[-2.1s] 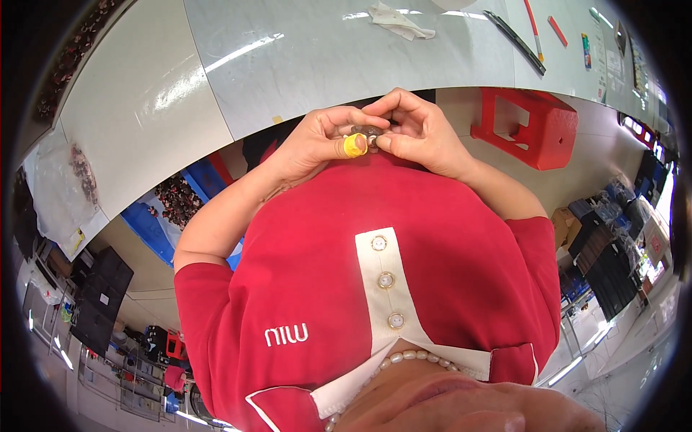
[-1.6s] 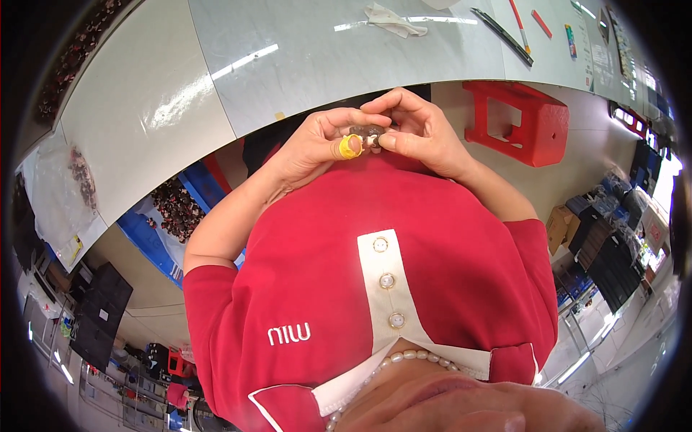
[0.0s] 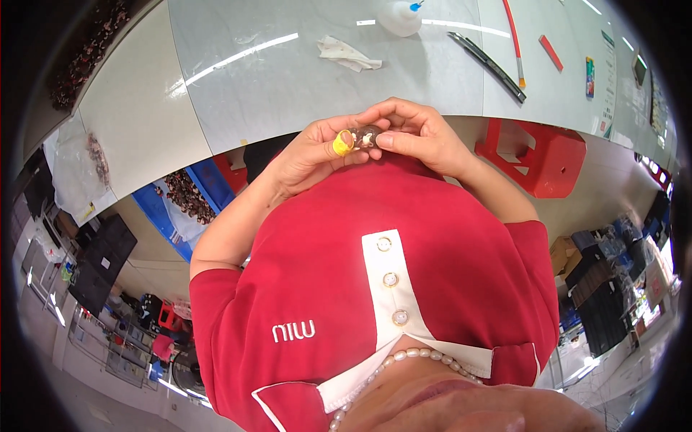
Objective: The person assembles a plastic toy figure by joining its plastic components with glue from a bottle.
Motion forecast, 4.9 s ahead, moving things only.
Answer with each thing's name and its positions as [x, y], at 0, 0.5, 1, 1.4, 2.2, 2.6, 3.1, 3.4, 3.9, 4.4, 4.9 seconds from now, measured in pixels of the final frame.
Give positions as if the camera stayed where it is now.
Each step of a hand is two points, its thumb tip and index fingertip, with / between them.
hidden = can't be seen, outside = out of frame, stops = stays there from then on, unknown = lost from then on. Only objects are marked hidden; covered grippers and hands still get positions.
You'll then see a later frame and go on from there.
small brown plastic toy figure: [364, 137] [367, 143] [342, 154] [322, 150] [328, 153] stops
left hand: [352, 135]/[384, 121] [354, 139]/[385, 129] [330, 153]/[361, 142] [304, 153]/[332, 134] [319, 162]/[334, 140] [322, 160]/[337, 138] [327, 158]/[339, 138] [328, 158]/[337, 142] [333, 159]/[338, 147] stops
right hand: [382, 138]/[359, 121] [385, 143]/[365, 132] [354, 158]/[341, 146] [335, 158]/[323, 137] [341, 164]/[333, 141] [342, 161]/[338, 139] [344, 161]/[341, 141] [343, 162]/[342, 144] [346, 158]/[344, 146] [346, 155]/[344, 144] [348, 153]/[349, 148]

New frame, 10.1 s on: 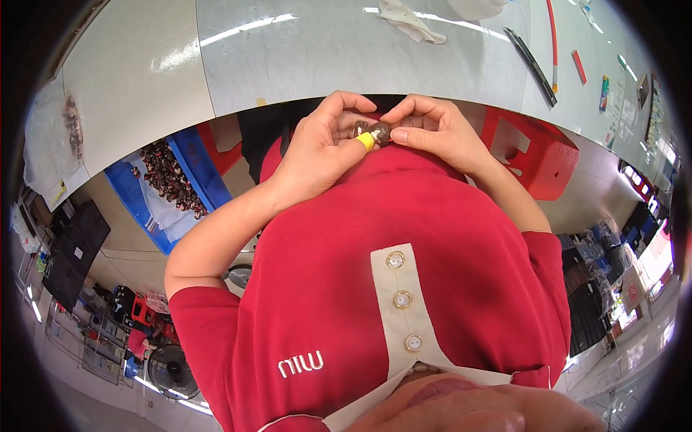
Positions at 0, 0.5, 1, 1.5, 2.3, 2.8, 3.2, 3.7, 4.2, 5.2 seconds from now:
small brown plastic toy figure: [373, 132] [371, 134] [369, 111] [376, 90] [378, 97] [374, 110] [380, 115] [378, 108] [367, 92] [363, 90]
white glue bottle with blue nozzle: [477, 5] [477, 5] [477, 5] [477, 5] [477, 5] [477, 5] [477, 5] [477, 5] [477, 5] [439, 81]
left hand: [366, 139]/[369, 110] [367, 139]/[369, 110] [367, 117]/[362, 86] [368, 114]/[366, 65] [375, 121]/[382, 79] [380, 128]/[378, 87] [370, 135]/[384, 98] [369, 128]/[381, 88] [366, 120]/[366, 71] [364, 115]/[359, 70]
right hand: [395, 131]/[388, 126] [391, 134]/[387, 133] [396, 120]/[387, 105] [391, 107]/[390, 90] [397, 111]/[392, 98] [397, 122]/[393, 111] [393, 128]/[401, 120] [393, 121]/[402, 115] [455, 23]/outside [450, 87]/[435, 61]

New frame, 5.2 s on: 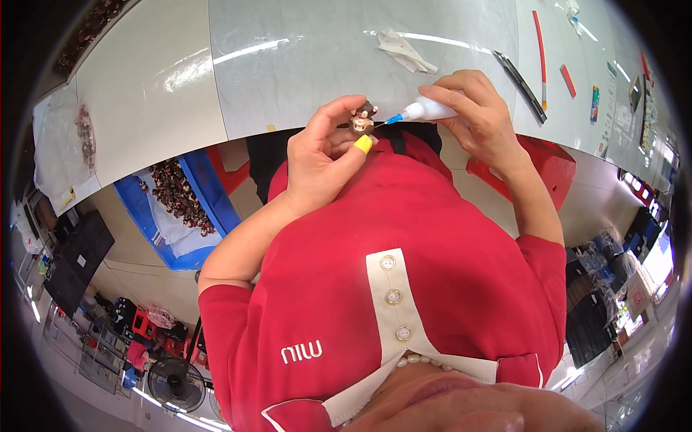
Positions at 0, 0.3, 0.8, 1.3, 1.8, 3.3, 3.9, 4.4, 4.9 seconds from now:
white glue bottle with blue nozzle: [432, 107] [432, 107] [431, 106] [430, 109] [429, 109] [427, 109] [423, 102] [461, 37] [457, 39]
left hand: [365, 142]/[360, 99] [367, 143]/[362, 101] [365, 144]/[363, 103] [366, 148]/[367, 106] [361, 138]/[364, 102] [361, 144]/[362, 105] [359, 140]/[358, 104] [354, 129]/[345, 93] [359, 138]/[348, 94]
right hand: [443, 112]/[428, 89] [447, 110]/[428, 88] [451, 107]/[430, 88] [454, 106]/[421, 87] [447, 108]/[425, 90] [443, 109]/[424, 91] [443, 99]/[422, 83] [448, 47]/[460, 21] [380, 132]/[374, 102]

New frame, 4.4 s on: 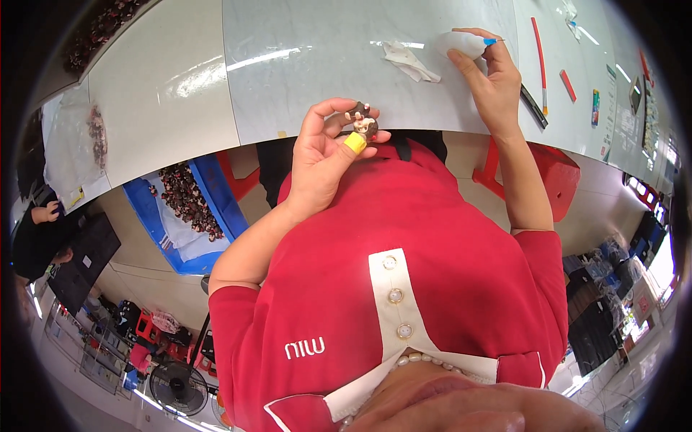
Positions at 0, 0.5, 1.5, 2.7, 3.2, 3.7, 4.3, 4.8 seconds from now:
small brown plastic toy figure: [362, 120] [362, 130] [363, 147] [373, 187] [375, 184] [365, 174] [361, 110] [360, 110]
left hand: [362, 136]/[353, 102] [366, 145]/[356, 103] [363, 166]/[360, 123] [365, 192]/[379, 175] [367, 192]/[382, 175] [356, 180]/[371, 163] [356, 118]/[371, 99] [355, 117]/[369, 100]
right hand: [450, 57]/[461, 31] [386, 139]/[381, 111] [385, 157]/[379, 135] [385, 190]/[379, 179] [390, 185]/[386, 176] [377, 174]/[373, 166] [375, 111]/[374, 105] [375, 110]/[370, 104]

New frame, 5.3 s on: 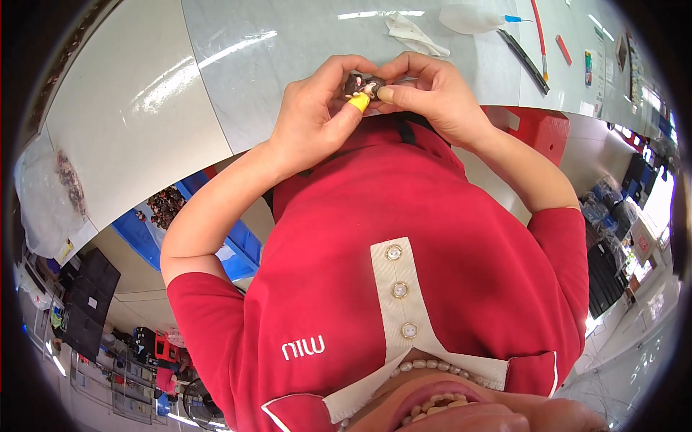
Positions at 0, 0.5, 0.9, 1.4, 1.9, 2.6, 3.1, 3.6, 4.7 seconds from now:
small brown plastic toy figure: [364, 87] [366, 89] [365, 86] [383, 71] [377, 73] [368, 73] [365, 77] [365, 75] [361, 72]
left hand: [359, 98]/[369, 67] [357, 100]/[367, 66] [355, 97]/[362, 63] [368, 90]/[373, 46] [378, 96]/[375, 43] [365, 96]/[367, 46] [361, 99]/[366, 53] [361, 97]/[366, 53] [359, 93]/[362, 49]
right hand: [383, 89]/[377, 80] [387, 94]/[379, 82] [386, 89]/[379, 78] [401, 85]/[400, 61] [397, 88]/[396, 70] [387, 85]/[382, 64] [380, 85]/[377, 71] [382, 84]/[376, 68] [378, 80]/[372, 65]

